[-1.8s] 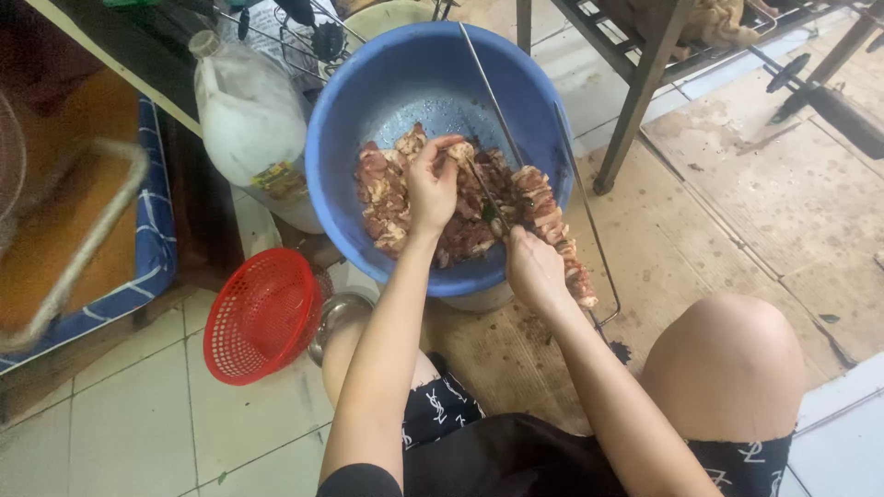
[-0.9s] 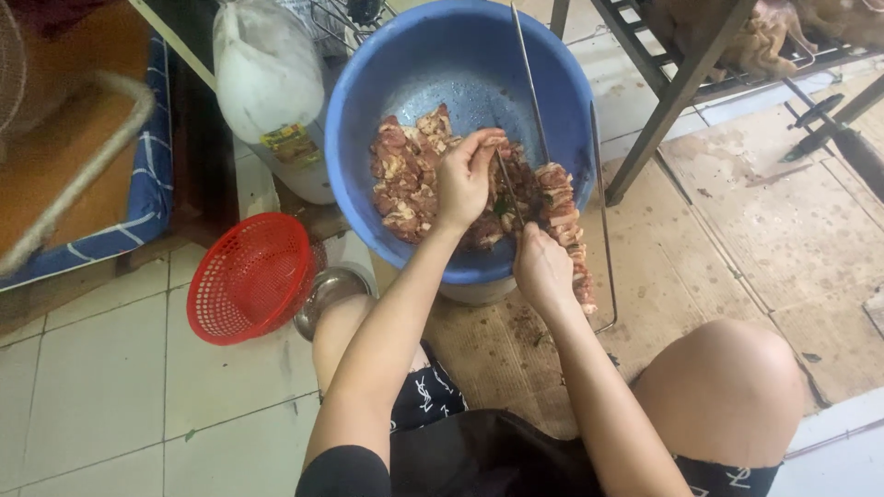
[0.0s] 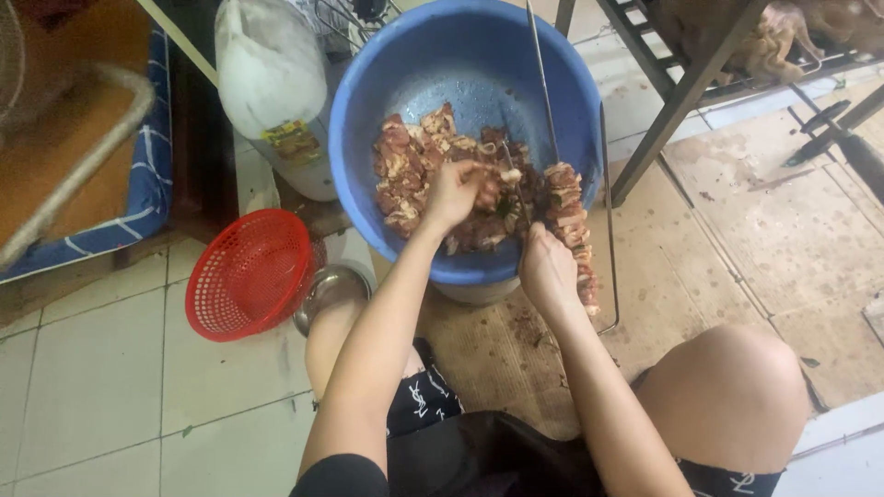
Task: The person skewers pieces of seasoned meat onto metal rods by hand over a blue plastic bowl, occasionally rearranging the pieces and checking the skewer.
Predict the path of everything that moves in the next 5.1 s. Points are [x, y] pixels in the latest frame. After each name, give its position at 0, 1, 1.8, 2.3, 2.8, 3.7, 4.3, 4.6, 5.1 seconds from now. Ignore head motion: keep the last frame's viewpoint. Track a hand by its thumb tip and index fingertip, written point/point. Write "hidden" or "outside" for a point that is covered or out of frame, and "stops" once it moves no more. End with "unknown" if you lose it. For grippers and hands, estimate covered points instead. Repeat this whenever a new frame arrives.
pale fatty meat piece: [511, 175] [521, 197] [521, 192] [522, 192] [520, 193] stops
red meat piece: hidden hidden hidden [485, 115] [488, 132] [504, 148] [516, 144] [523, 167] [512, 171]
left hand: [484, 173]/[495, 173] [500, 177]/[519, 155] [468, 180]/[473, 168] [478, 117]/[491, 102] [485, 138]/[488, 111] [491, 148]/[492, 120] [503, 136]/[518, 118] [512, 163]/[522, 150] [492, 194]/[493, 197]

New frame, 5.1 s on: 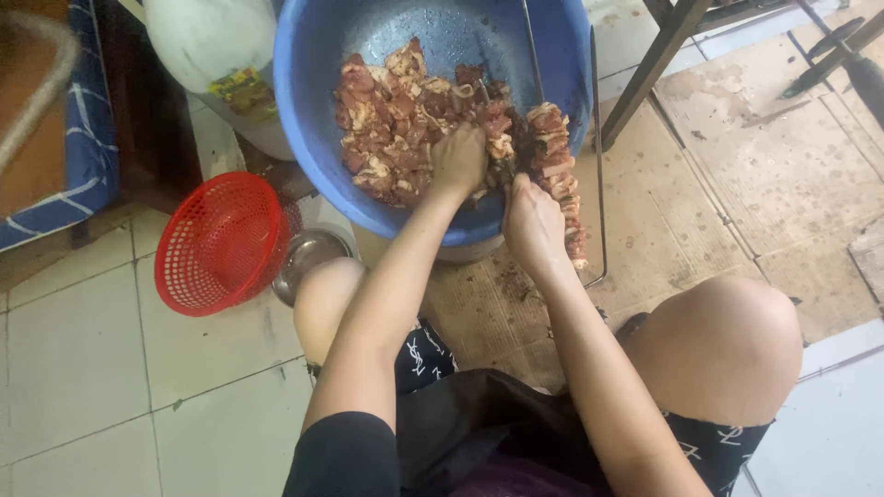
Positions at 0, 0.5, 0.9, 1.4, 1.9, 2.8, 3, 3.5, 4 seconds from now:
pale fatty meat piece: [500, 146] [506, 146] [506, 142] [508, 145] [505, 148] [518, 165] stops
marbled meat piece: hidden hidden hidden hidden [459, 71] [515, 137] [508, 131] stops
left hand: [477, 146]/[479, 150] [471, 84]/[486, 80] [479, 90]/[504, 83] [451, 148]/[445, 139] [461, 78]/[467, 62] [506, 130]/[515, 112] [460, 99]/[462, 77] [472, 132]/[468, 129] [459, 79]/[459, 75]

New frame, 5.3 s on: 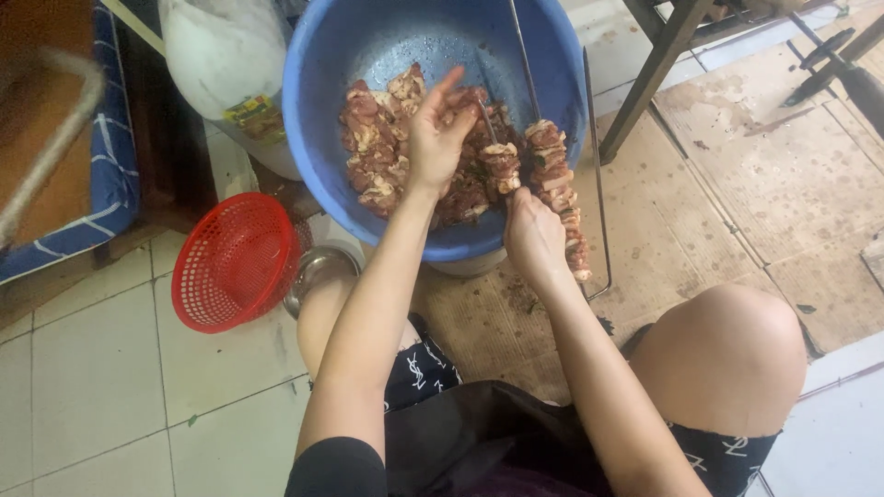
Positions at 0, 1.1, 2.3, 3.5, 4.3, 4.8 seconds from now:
red meat piece: [467, 102] [498, 140] hidden hidden hidden hidden
red meat piece: hidden [465, 133] [490, 113] [507, 144] hidden hidden
marbled meat piece: hidden hidden hidden [413, 106] [492, 106] [487, 111]
left hand: [473, 110]/[463, 71] [476, 131]/[483, 121] [479, 102]/[491, 88] [417, 119]/[415, 114] [480, 103]/[494, 82] [473, 125]/[483, 103]

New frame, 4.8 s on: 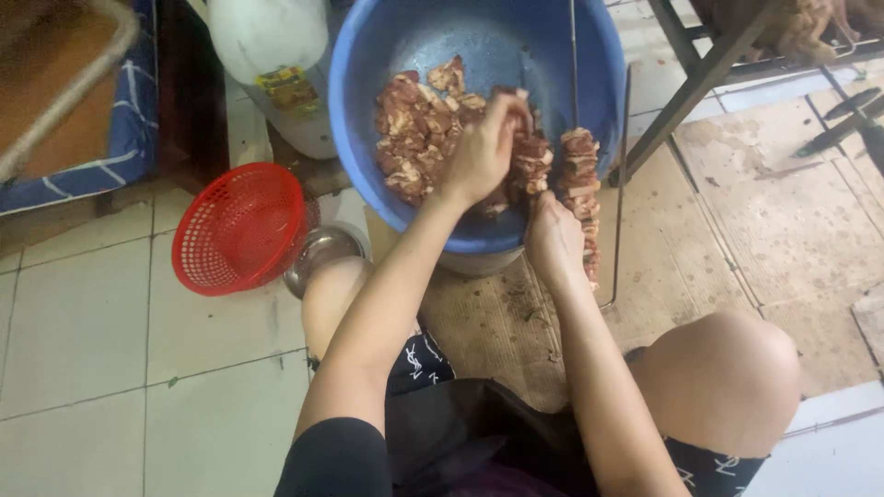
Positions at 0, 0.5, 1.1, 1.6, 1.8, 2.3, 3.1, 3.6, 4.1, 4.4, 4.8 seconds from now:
marbled meat piece: [522, 110] [532, 156] hidden hidden hidden hidden hidden hidden hidden hidden hidden
small fatty meat scrap: [447, 75] [442, 36] [443, 48] [443, 48] hidden hidden hidden hidden hidden hidden hidden
red meat piece: hidden hidden hidden hidden hidden [484, 106] [493, 101] [502, 104] [526, 133] [524, 157] [526, 159]
left hand: [506, 122]/[519, 102] [453, 68]/[456, 59] [485, 101]/[480, 105] [458, 86]/[461, 76] [456, 62]/[463, 48] [479, 110]/[484, 100] [493, 108]/[500, 87] [501, 90]/[513, 83] [521, 123]/[532, 117] [514, 136]/[519, 99] [502, 145]/[512, 139]
right hand: [540, 204]/[541, 209] [539, 210]/[541, 215] [541, 209]/[553, 216] [527, 216]/[535, 218] [530, 216]/[533, 218] [528, 222]/[537, 221] [530, 217]/[540, 220] [527, 215]/[531, 206] [535, 208]/[536, 195] [537, 214]/[537, 201] [537, 215]/[539, 202]

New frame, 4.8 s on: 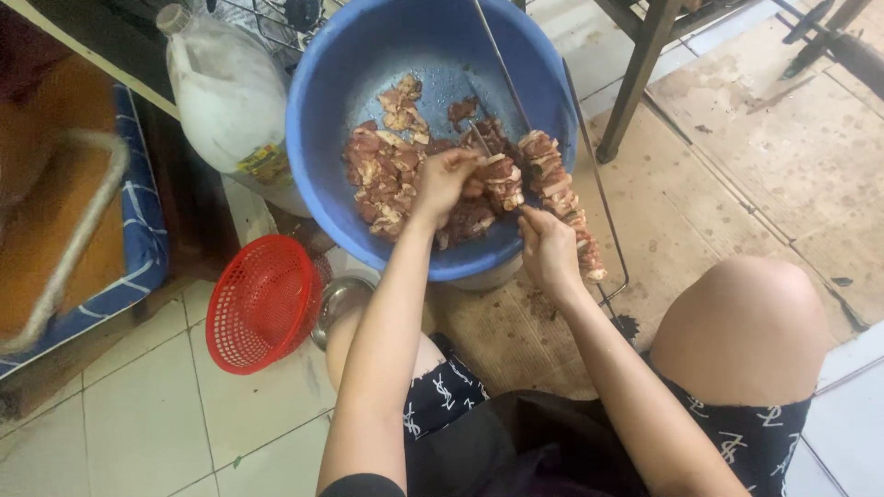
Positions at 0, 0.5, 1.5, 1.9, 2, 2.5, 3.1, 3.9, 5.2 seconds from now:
marbled meat piece: [471, 179] [476, 129] [492, 160] [492, 160] [491, 158] [493, 160] hidden hidden hidden
red meat piece: hidden hidden hidden [437, 134] [444, 128] [463, 117] [487, 149] [490, 156] hidden
left hand: [474, 162]/[482, 153] [464, 121]/[477, 102] [448, 180]/[452, 178] [432, 127]/[440, 118] [431, 120]/[441, 108] [447, 117]/[458, 100] [474, 149]/[490, 131] [462, 123]/[476, 106] [449, 134]/[466, 123]

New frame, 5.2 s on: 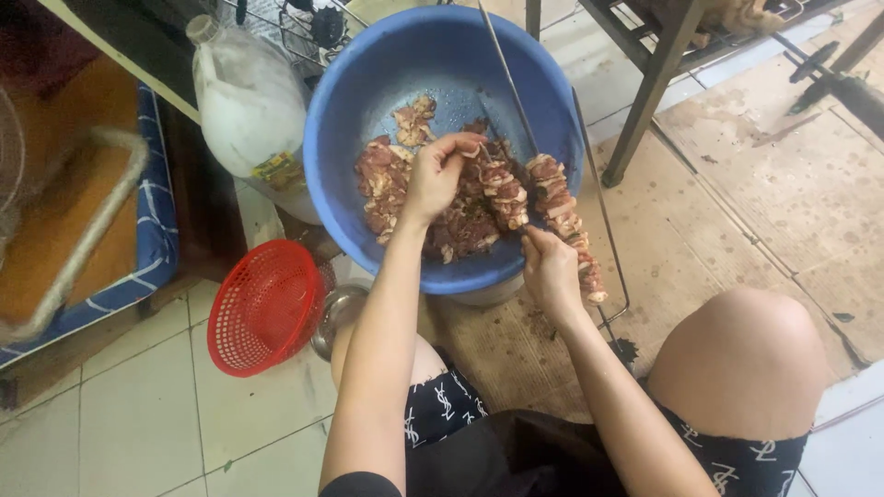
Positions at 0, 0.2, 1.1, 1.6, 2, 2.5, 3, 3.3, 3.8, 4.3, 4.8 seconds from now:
three-pronged metal skewer with meat: [559, 207] [560, 208] [564, 208] [562, 204] [561, 204] [560, 203] [559, 205] [560, 205] [565, 211] [547, 211] [529, 189]
pale fatty meat piece: [518, 221] [518, 222] [521, 221] [520, 218] [520, 218] [519, 218] [518, 219] [519, 218] [522, 222] [501, 212] [492, 209]
marbled meat piece: [477, 149] [481, 151] [495, 170] [494, 165] hidden hidden hidden hidden hidden hidden hidden
pale fatty meat piece: hidden hidden hidden [439, 153] [467, 143] [486, 156] [493, 167] [495, 166] hidden hidden hidden
red meat piece: hidden hidden hidden hidden hidden hidden [471, 130] [479, 136] [501, 164] [477, 150] [461, 147]
left hand: [462, 152]/[479, 143] [465, 153]/[483, 136] [433, 176]/[443, 165] [441, 165]/[446, 153] [466, 143]/[466, 128] [458, 129]/[470, 118] [477, 149]/[475, 116] [482, 145]/[486, 121] [494, 171]/[499, 147] [459, 145]/[482, 143] [439, 145]/[451, 132]
right hand: [528, 241]/[527, 226] [527, 240]/[528, 227] [529, 239]/[529, 227] [529, 236]/[529, 221] [529, 235]/[529, 222] [529, 236]/[529, 223] [528, 237]/[529, 224] [529, 236]/[529, 223] [530, 238]/[532, 225] [553, 327]/[596, 300] [545, 301]/[575, 270]

